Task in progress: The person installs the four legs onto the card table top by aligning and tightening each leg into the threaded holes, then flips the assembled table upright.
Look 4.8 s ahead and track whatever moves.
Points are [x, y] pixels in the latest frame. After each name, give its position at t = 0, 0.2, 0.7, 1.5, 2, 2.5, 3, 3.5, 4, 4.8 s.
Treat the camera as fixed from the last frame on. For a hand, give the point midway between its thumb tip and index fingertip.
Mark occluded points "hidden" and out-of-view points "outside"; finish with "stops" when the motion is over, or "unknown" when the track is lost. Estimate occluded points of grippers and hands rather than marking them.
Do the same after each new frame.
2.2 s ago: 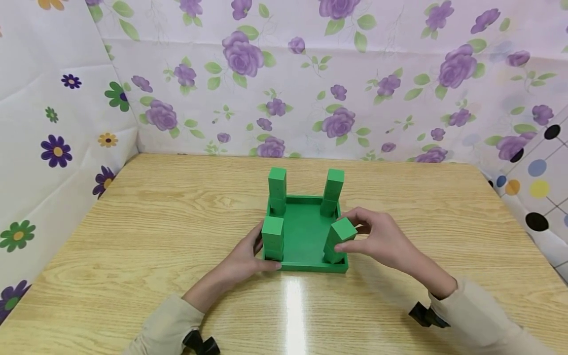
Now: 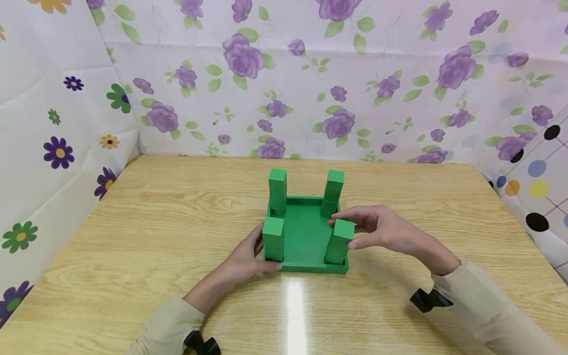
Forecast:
right hand: [336, 230] [334, 230] [334, 232] [330, 231] [334, 231] [336, 228] [336, 229] [335, 231] [344, 228] [329, 252]

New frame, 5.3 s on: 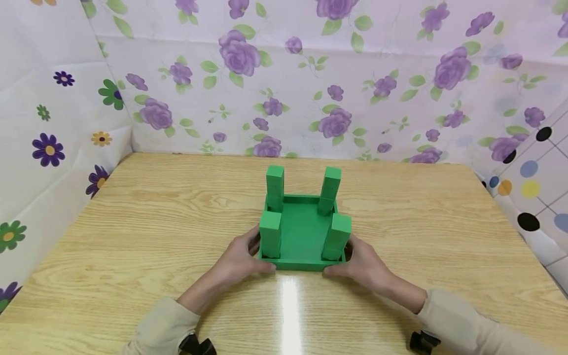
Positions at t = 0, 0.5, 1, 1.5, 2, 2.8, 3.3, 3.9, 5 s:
green toy table: [302, 233] [301, 199] [307, 182] [305, 211] [305, 210] [304, 212] [306, 212] [313, 168] [307, 191]
green square table leg: [336, 238] [341, 177] [339, 133] [335, 163] [334, 161] [332, 162] [334, 160] hidden hidden
left hand: [268, 240] [260, 202] [272, 175] [270, 189] [267, 192] [264, 209] [265, 207] [258, 162] [264, 185]
right hand: [322, 250] [332, 203] [333, 173] [338, 197] [328, 198] [335, 211] [339, 208] [355, 166] [341, 181]

